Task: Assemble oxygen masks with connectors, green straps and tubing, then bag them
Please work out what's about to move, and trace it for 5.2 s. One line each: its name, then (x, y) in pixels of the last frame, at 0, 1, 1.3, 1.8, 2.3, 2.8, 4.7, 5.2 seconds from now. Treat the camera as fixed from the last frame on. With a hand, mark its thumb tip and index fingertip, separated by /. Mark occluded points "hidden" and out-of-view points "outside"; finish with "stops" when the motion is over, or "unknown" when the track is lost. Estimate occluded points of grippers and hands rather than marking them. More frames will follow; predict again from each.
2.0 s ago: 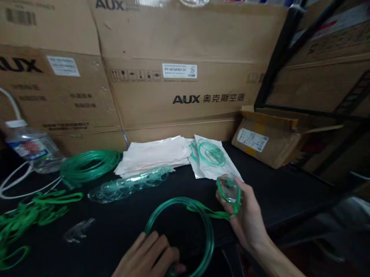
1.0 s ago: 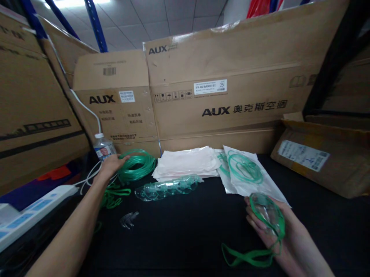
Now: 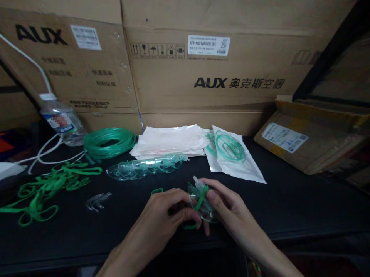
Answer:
clear green oxygen mask: (202, 202) (193, 197) (196, 196) (191, 198) (197, 188) (206, 190) (193, 180) (194, 155)
green elastic strap: (198, 208) (196, 215) (200, 219) (193, 234) (202, 217) (192, 233) hidden hidden
left hand: (198, 209)/(198, 217) (200, 210)/(195, 226) (201, 239)/(196, 254) (195, 207)/(190, 222) (202, 248)/(198, 272) (204, 206)/(195, 224) (170, 177)/(167, 151) (198, 150)/(200, 148)
right hand: (205, 189)/(196, 186) (208, 210)/(192, 199) (205, 195)/(204, 203) (202, 205)/(192, 187) (203, 182)/(200, 195) (204, 184)/(206, 180) (189, 179)/(185, 174) (199, 164)/(200, 151)

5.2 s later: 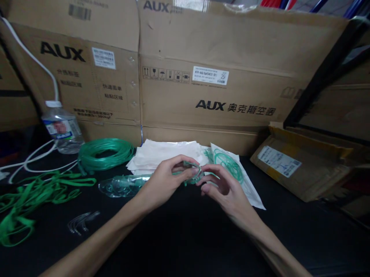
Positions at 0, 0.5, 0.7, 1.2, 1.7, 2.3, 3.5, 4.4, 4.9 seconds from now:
clear green oxygen mask: (195, 176) (198, 181) (196, 184) (191, 199) (194, 205) (195, 203) (196, 216) (200, 233) (203, 234)
metal nose clip: (197, 170) (192, 178) (190, 181) (187, 191) (192, 196) (192, 194) (192, 208) (187, 226) (185, 231)
left hand: (199, 171)/(201, 169) (188, 164)/(184, 167) (190, 174)/(187, 190) (190, 190)/(192, 197) (189, 199)/(194, 199) (188, 193)/(185, 191) (190, 209)/(195, 217) (193, 240)/(199, 215) (187, 247)/(193, 215)
right hand: (200, 187)/(201, 172) (201, 183)/(199, 171) (200, 191)/(197, 176) (193, 198)/(188, 187) (190, 203)/(191, 196) (194, 199)/(195, 199) (192, 209)/(188, 201) (193, 224)/(185, 220) (193, 235)/(188, 228)

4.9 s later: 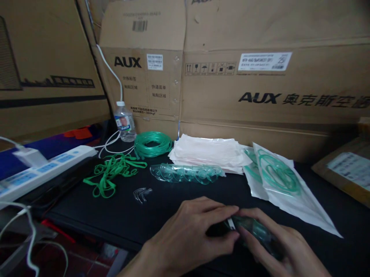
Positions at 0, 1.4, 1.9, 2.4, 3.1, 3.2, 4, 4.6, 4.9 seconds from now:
clear green oxygen mask: (253, 233) (246, 228) (251, 232) stops
right hand: (240, 230)/(232, 222) (244, 233)/(235, 220) (245, 232)/(236, 220) (244, 233)/(235, 219) (245, 232)/(235, 220) (245, 233)/(235, 220) (244, 233)/(235, 220) (245, 235)/(236, 219) (244, 240)/(237, 217)

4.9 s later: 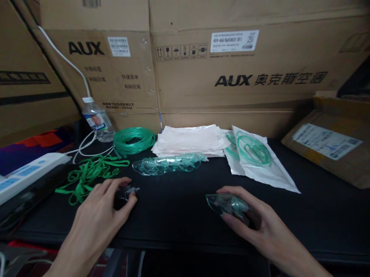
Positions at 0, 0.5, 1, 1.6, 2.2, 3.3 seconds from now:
clear green oxygen mask: (227, 205) (225, 192) (224, 167) (212, 164) (209, 164) (206, 165)
left hand: (133, 190)/(130, 185) (179, 172)/(176, 156) (195, 163)/(199, 155) (191, 167)/(198, 156) (187, 169)/(194, 157) (192, 167)/(195, 158)
right hand: (223, 214)/(217, 196) (221, 200)/(217, 184) (218, 172)/(219, 161) (211, 168)/(207, 157) (204, 168)/(201, 156) (206, 169)/(198, 156)

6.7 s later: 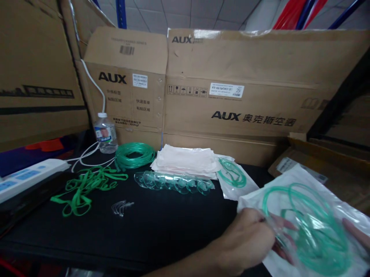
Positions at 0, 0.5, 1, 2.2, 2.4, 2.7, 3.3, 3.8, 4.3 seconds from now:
white and clear pouch: (309, 227) hidden hidden (191, 156) (187, 157) stops
oxygen mask with strap and tubing: (309, 231) (228, 234) (223, 234) (223, 234) (223, 234) (223, 234) (223, 234) (223, 234) (220, 228)
left hand: (280, 224)/(304, 238) (210, 219)/(208, 216) (188, 211)/(181, 197) (188, 163)/(183, 148) (187, 168)/(182, 153) (186, 171)/(180, 156) (201, 231)/(213, 218) outside/(195, 255) (194, 249)/(194, 243)

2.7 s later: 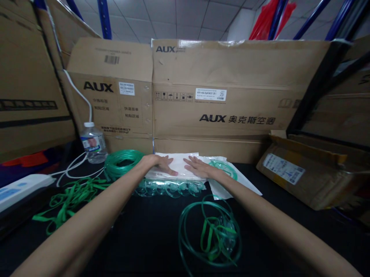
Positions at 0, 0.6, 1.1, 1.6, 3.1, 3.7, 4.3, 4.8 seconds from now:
oxygen mask with strap and tubing: (213, 234) (213, 234) (213, 234) (210, 229) (214, 222) (212, 223) (210, 222) (214, 225)
left hand: (178, 175)/(172, 161) (189, 234)/(200, 220) outside/(187, 259) (185, 254)/(186, 247) (227, 236)/(229, 226) (216, 257)/(220, 252) (214, 250)/(211, 261) (206, 247)/(208, 243)
right hand: (185, 166)/(185, 159) (229, 186)/(226, 176) (240, 240)/(229, 210) (240, 254)/(227, 224) (244, 243)/(239, 244) (251, 232)/(247, 246) (235, 230)/(227, 228) (238, 227)/(234, 225)

